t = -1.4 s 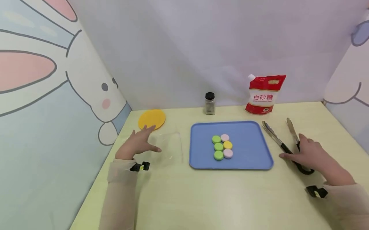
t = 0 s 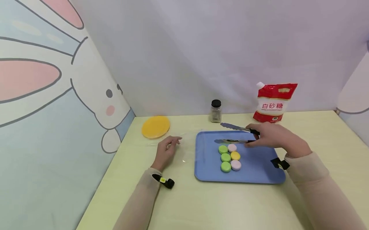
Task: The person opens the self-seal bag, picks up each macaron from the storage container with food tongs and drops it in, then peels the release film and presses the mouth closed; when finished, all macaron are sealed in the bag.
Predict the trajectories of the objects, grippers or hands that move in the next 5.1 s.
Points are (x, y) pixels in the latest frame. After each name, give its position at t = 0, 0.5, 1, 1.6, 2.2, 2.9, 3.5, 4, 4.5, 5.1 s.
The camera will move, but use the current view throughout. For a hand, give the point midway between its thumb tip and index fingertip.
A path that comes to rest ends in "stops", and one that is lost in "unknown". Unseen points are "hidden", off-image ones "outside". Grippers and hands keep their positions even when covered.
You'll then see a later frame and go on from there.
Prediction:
metal food tongs with black handles: (240, 135) (241, 140) (240, 144) (237, 138) (198, 144) (243, 132) (249, 145) (247, 145) (248, 145) (243, 142)
green macaron: (223, 149) (223, 149) (223, 149) (221, 139) (185, 147) (188, 149) stops
pink macaron: (232, 148) (232, 148) (232, 148) (232, 148) (232, 148) (232, 148) (232, 148) (232, 148) (236, 139) (228, 138)
left hand: (178, 139) (185, 145) (183, 145) stops
right hand: (249, 142) (250, 145) (248, 148) (245, 144) (205, 148) (252, 143) (256, 152) (256, 155) (259, 156) (254, 153)

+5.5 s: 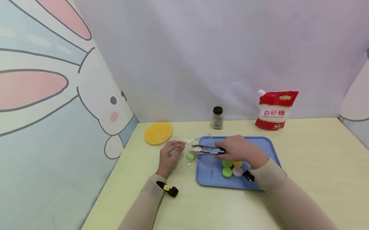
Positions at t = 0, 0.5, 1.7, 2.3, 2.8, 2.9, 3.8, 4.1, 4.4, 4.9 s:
metal food tongs with black handles: (209, 150) (205, 153) (205, 153) (213, 147) (251, 150) (257, 155) (259, 159) stops
pink macaron: (197, 149) (193, 152) (193, 158) stops
right hand: (221, 159) (215, 160) (214, 160) (220, 152) (259, 159) (264, 163) (264, 165) stops

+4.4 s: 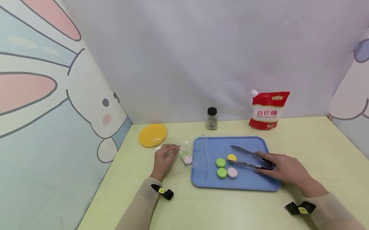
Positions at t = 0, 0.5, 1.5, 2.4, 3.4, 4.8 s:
metal food tongs with black handles: (252, 160) (252, 160) (253, 159) (213, 148) (199, 150) (220, 145)
yellow macaron: (232, 158) (232, 158) (233, 152) (197, 148) (188, 148) (189, 151)
right hand: (258, 164) (258, 167) (260, 165) (219, 154) (204, 155) (228, 149)

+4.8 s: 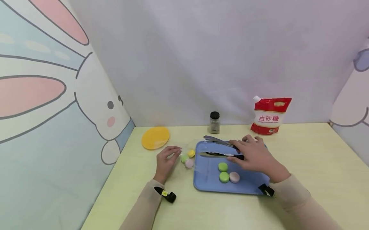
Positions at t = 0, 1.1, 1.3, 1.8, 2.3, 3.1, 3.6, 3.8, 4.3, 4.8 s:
metal food tongs with black handles: (223, 148) (261, 171) (261, 171) (259, 174) (260, 173) (257, 178) (258, 174) (259, 173) (261, 167) (243, 163)
pink macaron: (234, 177) (234, 177) (234, 177) (234, 177) (234, 177) (236, 170) (238, 166) (238, 163) (242, 155) (224, 152)
right hand: (231, 153) (268, 179) (269, 179) (267, 181) (267, 181) (270, 191) (271, 188) (272, 187) (276, 182) (256, 176)

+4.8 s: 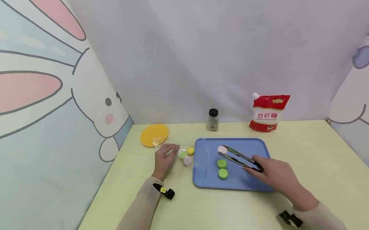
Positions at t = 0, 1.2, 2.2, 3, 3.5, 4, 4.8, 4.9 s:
metal food tongs with black handles: (241, 160) (204, 155) (204, 155) (219, 148) (266, 163) (264, 169) (254, 174) (251, 175)
pink macaron: (223, 149) (191, 150) (209, 158) stops
right hand: (254, 173) (214, 164) (213, 164) (229, 155) (272, 172) (271, 178) (262, 185) (259, 186)

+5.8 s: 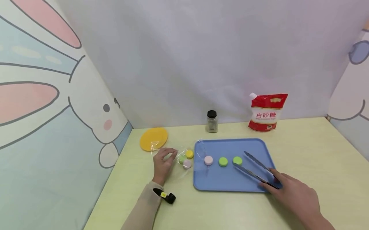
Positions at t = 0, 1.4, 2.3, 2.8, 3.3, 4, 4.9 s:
metal food tongs with black handles: (257, 172) (256, 170) (256, 170) (257, 172) (259, 170) (260, 170) (212, 161)
green macaron: (238, 161) (237, 161) (237, 161) (242, 157) (244, 156) (245, 155) (197, 154)
right hand: (269, 181) (271, 181) (270, 180) (269, 187) (270, 186) (271, 186) (221, 171)

